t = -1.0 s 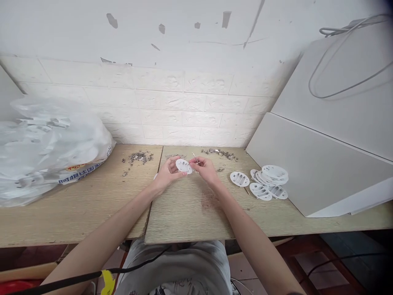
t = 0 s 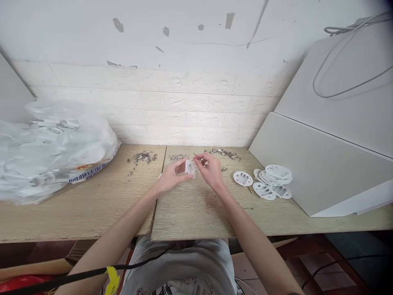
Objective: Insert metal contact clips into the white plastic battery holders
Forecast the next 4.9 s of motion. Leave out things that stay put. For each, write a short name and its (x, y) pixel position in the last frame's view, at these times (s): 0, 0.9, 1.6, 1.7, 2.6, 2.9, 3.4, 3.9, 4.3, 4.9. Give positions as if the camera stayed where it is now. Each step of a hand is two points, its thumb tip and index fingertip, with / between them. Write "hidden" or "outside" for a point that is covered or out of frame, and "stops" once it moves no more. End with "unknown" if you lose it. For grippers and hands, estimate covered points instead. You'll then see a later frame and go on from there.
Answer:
white round plastic battery holder: (190, 169) (188, 181) (189, 184) (189, 185) (189, 185) (188, 165) stops
small thin screwdriver: (200, 161) (201, 178) (200, 180) (200, 180) (201, 181) (205, 165) (196, 161) (194, 160) stops
left hand: (195, 177)/(192, 159) (188, 181)/(188, 172) (191, 186)/(190, 174) (192, 186)/(190, 174) (192, 187)/(191, 175) (194, 171)/(195, 157) (191, 167)/(190, 156) (190, 168)/(190, 156) (191, 169)/(190, 158) (191, 166)/(192, 154)
right hand: (196, 159)/(193, 160) (195, 175)/(191, 175) (195, 177)/(191, 178) (195, 178)/(191, 178) (193, 178)/(192, 178) (191, 158)/(192, 158) (187, 157)/(188, 161) stops

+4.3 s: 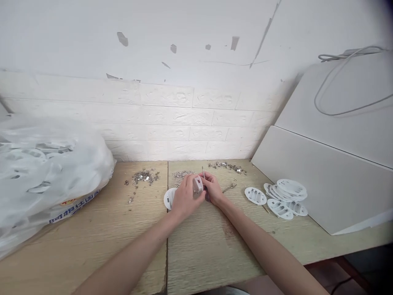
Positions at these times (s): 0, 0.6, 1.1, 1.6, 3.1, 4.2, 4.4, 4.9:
white round plastic battery holder: (198, 185) (197, 183) (193, 182) (193, 184) (196, 182) (189, 181) stops
left hand: (203, 191)/(200, 178) (202, 186)/(201, 172) (199, 187)/(197, 174) (202, 193)/(193, 175) (199, 182)/(195, 174) (187, 171)/(191, 176) (187, 172)/(191, 177) (191, 173)/(194, 178)

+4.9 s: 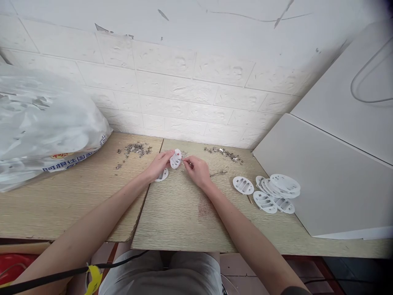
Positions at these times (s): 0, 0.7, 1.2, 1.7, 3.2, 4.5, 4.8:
small thin screwdriver: (189, 162) (186, 162) (189, 161) (189, 162) (190, 163) (213, 180) (206, 175)
left hand: (176, 150)/(181, 156) (183, 156)/(183, 164) (175, 149)/(179, 156) stops
right hand: (185, 162)/(182, 162) (185, 162)/(183, 165) (186, 161)/(182, 162) (185, 162)/(182, 162) (186, 162)/(184, 163) (202, 171)/(205, 172) (208, 174)/(209, 176)

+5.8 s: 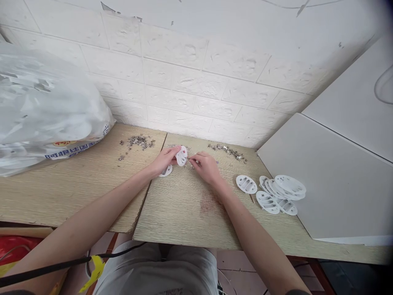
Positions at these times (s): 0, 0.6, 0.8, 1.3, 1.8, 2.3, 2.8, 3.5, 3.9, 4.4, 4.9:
white round plastic battery holder: (182, 157) (183, 158) (183, 159) (186, 162) (185, 158) (184, 156) (188, 159) (185, 158) (186, 199) (179, 211) (179, 211)
small thin screwdriver: (195, 161) (194, 162) (195, 161) (197, 160) (199, 158) (201, 161) hidden hidden (202, 164) stops
left hand: (183, 146)/(186, 154) (185, 149)/(188, 158) (187, 153)/(187, 164) (190, 158)/(191, 166) (188, 151)/(190, 158) (187, 151)/(190, 151) (189, 164)/(189, 148) (183, 156)/(184, 157) (188, 191)/(191, 190) (181, 205)/(184, 205) (179, 205)/(182, 204)
right hand: (191, 160)/(187, 160) (190, 161)/(188, 163) (190, 161)/(187, 164) (189, 161)/(188, 166) (195, 157)/(192, 159) (198, 160)/(196, 163) (193, 156)/(193, 159) (188, 161)/(188, 164) (216, 145)/(213, 149) (211, 147)/(209, 152) (208, 149)/(206, 154)

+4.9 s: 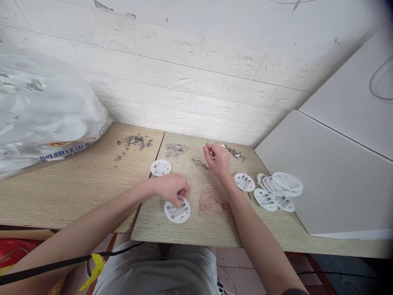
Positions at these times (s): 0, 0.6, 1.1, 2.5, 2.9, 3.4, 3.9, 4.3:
white round plastic battery holder: (177, 210) (188, 203) (184, 178) (187, 161) (189, 157) (192, 155) (188, 159) (191, 161)
left hand: (177, 204)/(181, 203) (191, 196)/(192, 195) (191, 173)/(191, 169) (184, 153)/(185, 155) (181, 149)/(184, 150) (188, 159)/(190, 146) (184, 152)/(187, 148) (193, 168)/(193, 151)
right hand: (205, 148)/(204, 152) (202, 150)/(202, 155) (198, 156)/(196, 157) (195, 152)/(191, 148) (196, 151)/(192, 148) (197, 147)/(193, 148) (191, 151)/(188, 150) (191, 152)/(187, 150)

